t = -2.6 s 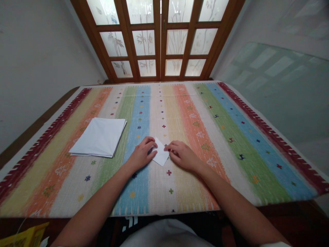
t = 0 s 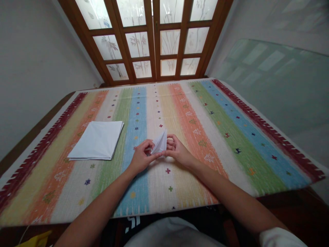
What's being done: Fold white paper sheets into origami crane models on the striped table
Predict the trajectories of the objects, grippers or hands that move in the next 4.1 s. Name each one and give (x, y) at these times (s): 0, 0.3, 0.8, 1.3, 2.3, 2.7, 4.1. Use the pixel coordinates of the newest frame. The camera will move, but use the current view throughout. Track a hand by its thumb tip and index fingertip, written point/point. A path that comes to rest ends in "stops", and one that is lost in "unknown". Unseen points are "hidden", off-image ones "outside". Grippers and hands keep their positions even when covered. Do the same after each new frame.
folded white origami paper: (160, 143) (159, 146) (161, 147) (163, 153) (162, 158) (160, 156) (159, 155)
left hand: (163, 153)/(153, 153) (160, 149)/(155, 149) (157, 148)/(155, 144) (159, 156)/(162, 151) (159, 150)/(162, 148) (164, 159)/(165, 150) (156, 156)/(158, 148)
right hand: (161, 153)/(165, 140) (161, 152)/(161, 148) (165, 147)/(166, 142) (167, 151)/(164, 146) (168, 157)/(162, 152) (167, 153)/(165, 150) (164, 152)/(164, 152)

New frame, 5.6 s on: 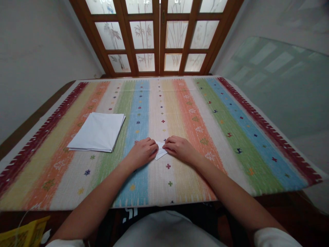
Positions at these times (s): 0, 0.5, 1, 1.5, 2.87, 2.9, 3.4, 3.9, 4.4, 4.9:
left hand: (156, 151)/(156, 152) (157, 152)/(157, 153) (157, 152)/(155, 151) (157, 152)/(155, 151) (157, 150)/(155, 149) (156, 149)/(155, 150) (153, 150)/(156, 154) (155, 156)/(153, 156) (152, 152)/(149, 155) (155, 150)/(156, 152)
right hand: (165, 149)/(163, 151) (167, 148)/(166, 150) (170, 148)/(168, 146) (169, 148)/(166, 144) (172, 149)/(168, 151) (172, 149)/(168, 152) (169, 149)/(166, 153) (166, 155)/(166, 154) (165, 148)/(166, 150) (165, 148)/(165, 149)

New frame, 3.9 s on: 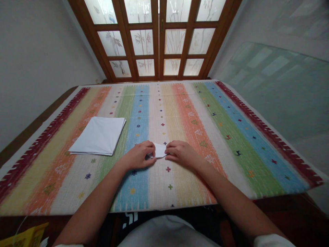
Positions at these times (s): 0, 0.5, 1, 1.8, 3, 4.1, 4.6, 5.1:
folded white origami paper: (160, 150) (159, 148) (159, 149) (160, 150) (161, 151) (162, 151) (162, 151) (161, 142)
left hand: (155, 159)/(153, 159) (153, 155)/(149, 158) (155, 153)/(156, 155) (156, 153)/(156, 151) (156, 153)/(157, 151) (156, 153)/(160, 152) (156, 153)/(159, 152) (159, 145)/(155, 142)
right hand: (166, 157)/(165, 157) (165, 151)/(166, 152) (165, 151)/(165, 151) (165, 148)/(162, 148) (167, 150)/(162, 151) (167, 150)/(166, 152) (169, 152)/(168, 151) (164, 152)/(162, 142)

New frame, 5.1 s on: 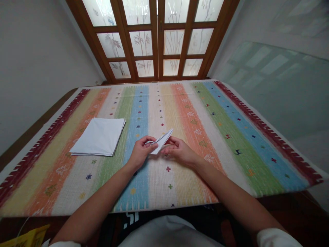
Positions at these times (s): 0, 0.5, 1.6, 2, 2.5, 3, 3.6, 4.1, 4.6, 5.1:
left hand: (159, 145)/(155, 142) (160, 147)/(162, 147) (158, 146)/(160, 147) (159, 147)/(159, 146) (161, 148)/(160, 147) (161, 148)/(161, 148) (162, 150)/(159, 148) (162, 149)/(154, 147) (161, 147)/(156, 145) (161, 146)/(160, 146)
right hand: (163, 152)/(161, 142) (162, 146)/(166, 144) stops

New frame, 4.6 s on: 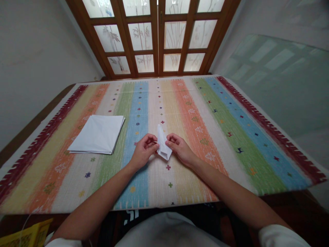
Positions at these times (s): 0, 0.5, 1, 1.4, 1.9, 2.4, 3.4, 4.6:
left hand: (161, 145)/(155, 143) (161, 144)/(160, 144) (161, 147)/(157, 142) (159, 147)/(157, 143) (159, 142)/(160, 141) (158, 145)/(155, 142) (160, 146)/(157, 135) (159, 147)/(160, 145)
right hand: (165, 142)/(168, 142) (165, 143)/(166, 142) (165, 143)/(168, 141) (166, 144)/(165, 143) (165, 144)/(170, 142) (166, 142)/(170, 136) (165, 146)/(163, 133) (168, 147)/(165, 142)

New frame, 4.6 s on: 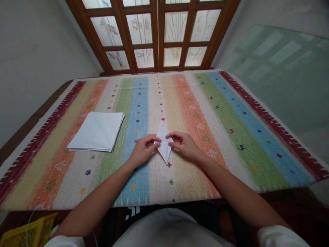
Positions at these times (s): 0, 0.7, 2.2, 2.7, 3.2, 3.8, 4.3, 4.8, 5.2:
left hand: (160, 145)/(161, 142) (160, 145)/(160, 140) (159, 143)/(160, 141) (159, 142)/(159, 140) (159, 143)/(159, 139) (159, 144)/(159, 138) (160, 142)/(159, 138) (158, 140)/(154, 136) (156, 140)/(155, 138)
right hand: (169, 144)/(166, 140) (168, 141)/(168, 134) (168, 141)/(166, 142) (168, 141)/(167, 141) (168, 140)/(167, 139) (169, 141)/(167, 139) (167, 139)/(168, 136) (168, 137)/(170, 140) (168, 144)/(170, 135)

